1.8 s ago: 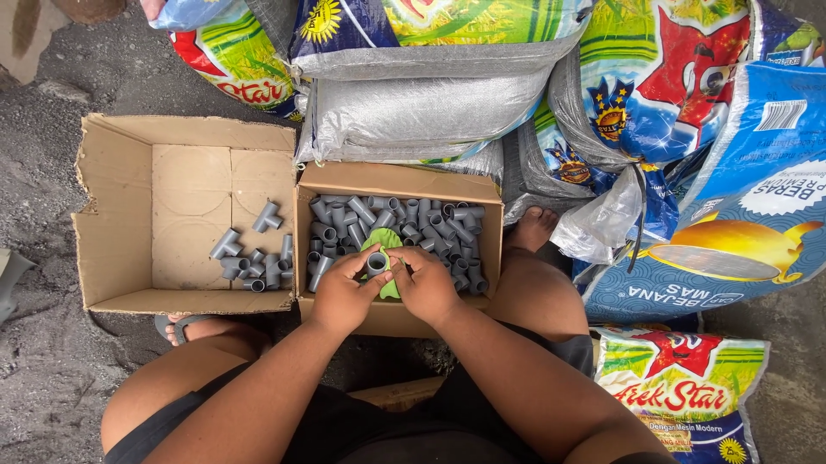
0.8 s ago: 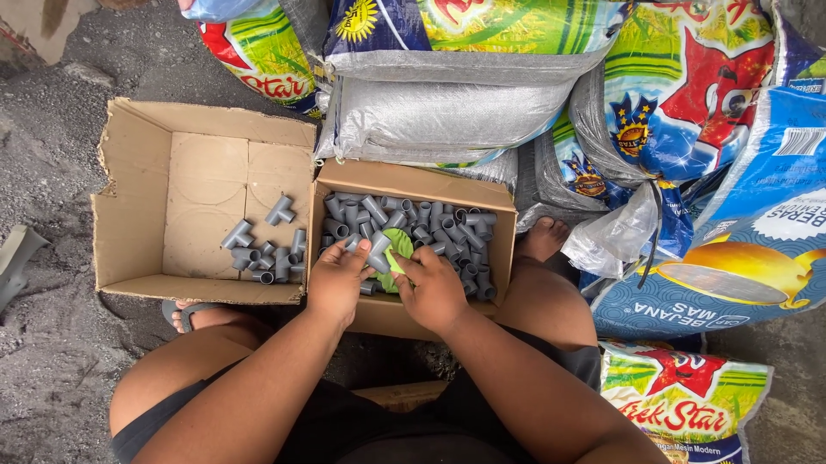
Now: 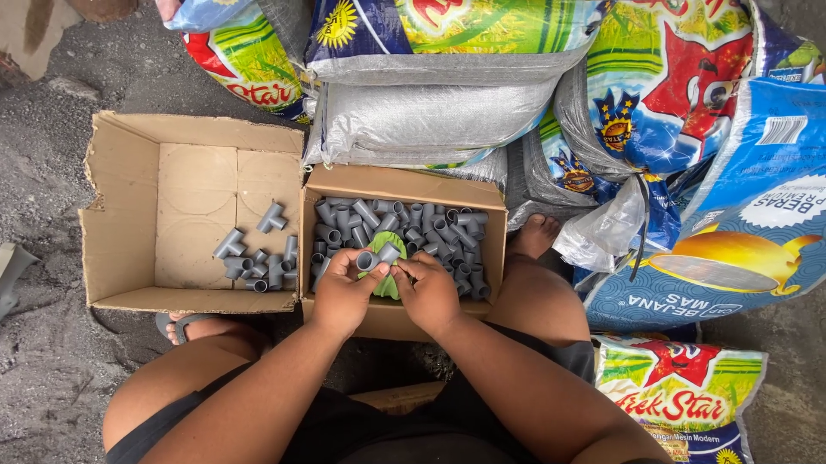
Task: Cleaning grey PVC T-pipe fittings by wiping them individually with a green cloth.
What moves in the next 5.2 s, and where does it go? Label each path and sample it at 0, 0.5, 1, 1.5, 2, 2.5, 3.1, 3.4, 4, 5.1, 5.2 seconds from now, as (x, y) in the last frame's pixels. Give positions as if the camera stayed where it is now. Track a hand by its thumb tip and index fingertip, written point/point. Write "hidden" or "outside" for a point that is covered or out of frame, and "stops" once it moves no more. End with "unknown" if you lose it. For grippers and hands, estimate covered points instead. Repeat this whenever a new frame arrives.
green cloth: (387, 251) (387, 247) (388, 247) (388, 250) (380, 251) (374, 255) (390, 267) (399, 274) (404, 268) (434, 242) (434, 242)
grey PVC T-fitting: (377, 259) (374, 265) (373, 271) (390, 263) (383, 273) (385, 272) (349, 260) (293, 264) (273, 257) (278, 248) (278, 248)
left hand: (386, 267)/(369, 256) (382, 266)/(371, 265) (376, 259)/(374, 258) (381, 262)/(378, 253) (387, 285)/(380, 261) (385, 281)/(379, 257) (332, 265)/(318, 251) (270, 265)/(267, 272) (285, 266)/(268, 267) (393, 253)/(384, 235) (391, 249)/(381, 229)
right hand: (396, 268)/(393, 262) (397, 258)/(395, 250) (392, 268)/(387, 259) (410, 257)/(406, 255) (395, 265)/(394, 258) (393, 269)/(389, 266) (424, 237)/(421, 236) (429, 243)/(428, 242) (440, 230)/(439, 231) (458, 218)/(454, 217) (460, 217)/(455, 216)

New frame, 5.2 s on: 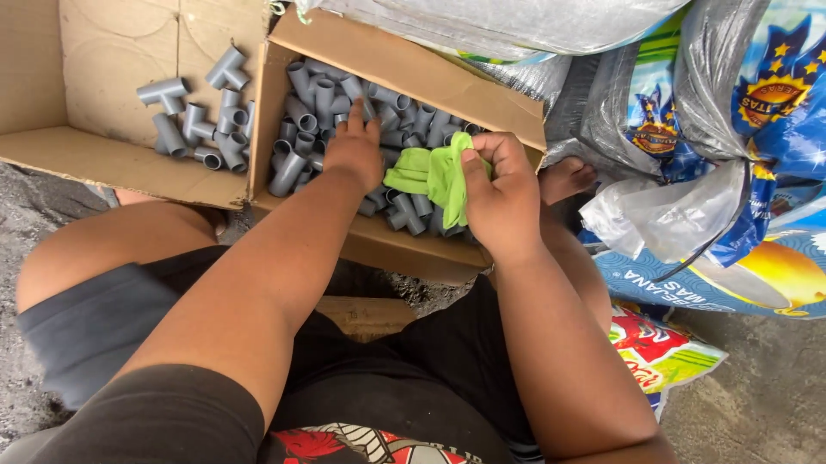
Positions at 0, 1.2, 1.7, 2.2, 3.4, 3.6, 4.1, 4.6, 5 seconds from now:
green cloth: (434, 175) (464, 180) (457, 213) (441, 213) (440, 198) (438, 198) (441, 203) (450, 197) (460, 196)
grey PVC T-fitting: (357, 97) (382, 143) (359, 222) (325, 211) (330, 185) (322, 186) (330, 183) (345, 172) (345, 162)
left hand: (377, 154)/(371, 122) (388, 153)/(376, 123) (365, 238)/(362, 206) (328, 231)/(324, 190) (341, 203)/(340, 162) (330, 202)/(329, 159) (338, 201)/(335, 160) (349, 189)/(340, 149) (349, 182)/(343, 137)
right hand: (479, 151)/(472, 147) (450, 163)/(443, 152) (394, 221)/(386, 202) (352, 225)/(341, 209) (360, 195)/(357, 176) (356, 194)/(354, 179) (357, 194)/(350, 173) (373, 179)/(371, 163) (382, 159)/(379, 147)

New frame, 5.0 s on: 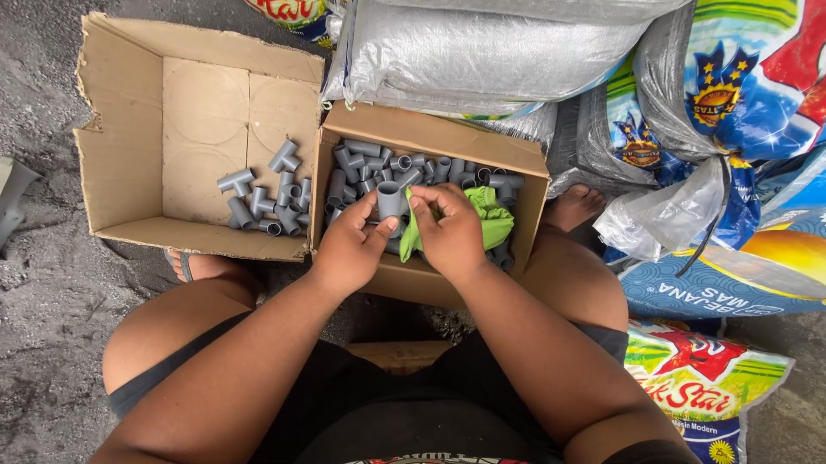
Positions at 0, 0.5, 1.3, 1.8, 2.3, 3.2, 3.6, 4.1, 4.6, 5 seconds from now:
green cloth: (483, 219) (484, 216) (477, 221) (470, 221) (475, 220) (471, 221) (471, 222) (462, 225) (474, 218) (472, 218)
grey PVC T-fitting: (390, 202) (394, 203) (386, 207) (387, 211) (393, 216) (376, 203) (391, 207) (373, 204) (361, 203) (380, 215)
left hand: (394, 218)/(385, 187) (390, 213)/(387, 184) (375, 215)/(381, 183) (384, 220)/(383, 187) (393, 232)/(388, 193) (368, 215)/(360, 188) (391, 215)/(373, 187) (377, 218)/(356, 207) (367, 214)/(346, 212) (385, 231)/(366, 205)
right hand: (417, 199)/(413, 190) (417, 199)/(413, 194) (405, 214)/(402, 211) (406, 226)/(403, 210) (409, 222)/(411, 208) (390, 231)/(392, 214) (400, 229)/(398, 219) (397, 290)/(376, 268) (403, 219)/(406, 216) (405, 222)/(393, 204)

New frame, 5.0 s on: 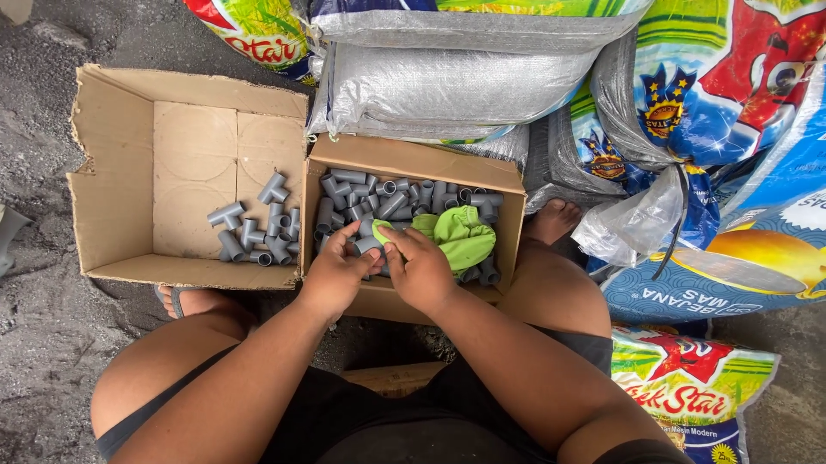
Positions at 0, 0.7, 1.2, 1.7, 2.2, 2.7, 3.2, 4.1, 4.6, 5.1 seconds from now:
right hand: (391, 244)/(379, 228) (387, 256)/(369, 237) (407, 235)/(391, 212) (386, 248)/(375, 235) (400, 234)/(390, 223) (385, 256)/(378, 251) (400, 232)/(392, 225) (382, 256)/(379, 252) (391, 258)/(382, 219) (380, 283)/(379, 223)

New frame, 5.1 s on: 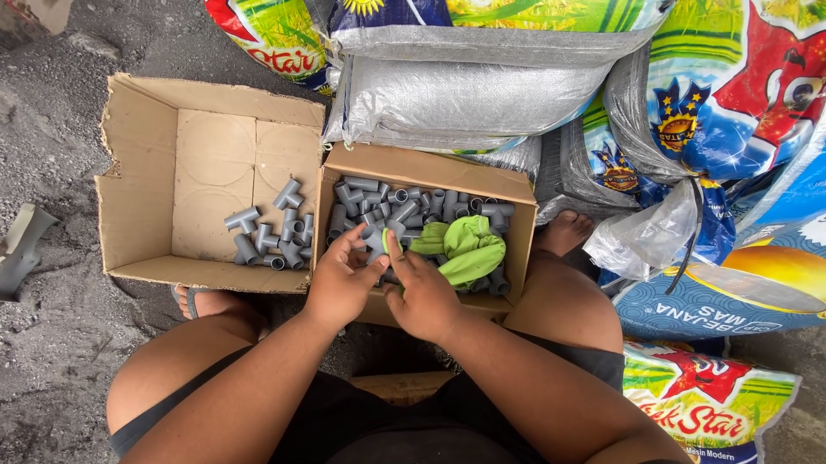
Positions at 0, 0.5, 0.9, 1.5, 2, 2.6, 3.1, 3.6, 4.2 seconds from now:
left hand: (377, 256)/(356, 226) (353, 245)/(355, 222) (351, 243)/(370, 247) (376, 256)/(380, 240) (358, 250)/(374, 230) (361, 246)/(382, 254) (384, 257)/(383, 238) (370, 248)/(381, 241) (386, 254)/(389, 241)
right hand: (390, 290)/(391, 231) (385, 287)/(378, 231) (384, 294)/(375, 237) (393, 286)/(386, 232) (385, 294)/(374, 244) (384, 300)/(376, 242) (385, 292)/(403, 233) (394, 271)/(386, 250) (401, 257)/(397, 248)

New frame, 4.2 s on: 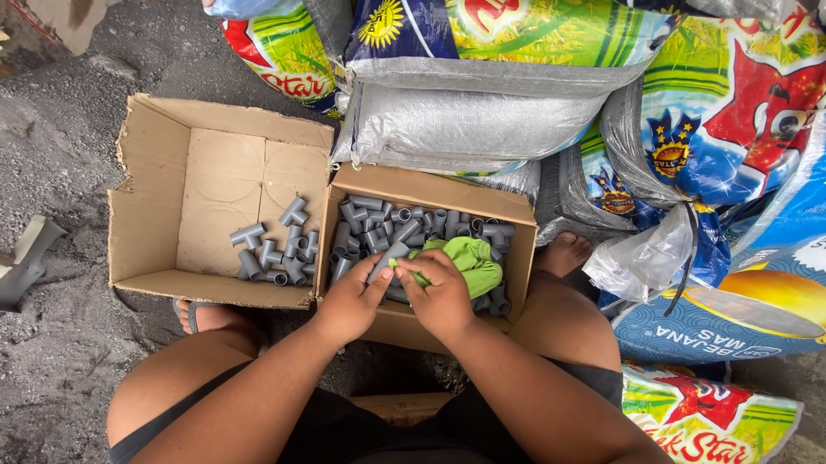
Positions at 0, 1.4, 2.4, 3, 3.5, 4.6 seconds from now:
grey PVC T-fitting: (388, 262) (371, 285) (378, 290) (378, 290) (374, 278) (392, 289)
left hand: (388, 266)/(390, 254) (381, 289)/(377, 272) (370, 297)/(375, 283) (368, 298)/(373, 283) (361, 293)/(363, 277) (387, 308)/(385, 283)
right hand: (402, 269)/(398, 260) (389, 277)/(389, 265) (392, 273)/(386, 266) (395, 280)/(385, 269) (396, 278)/(393, 264) (399, 306)/(404, 292)

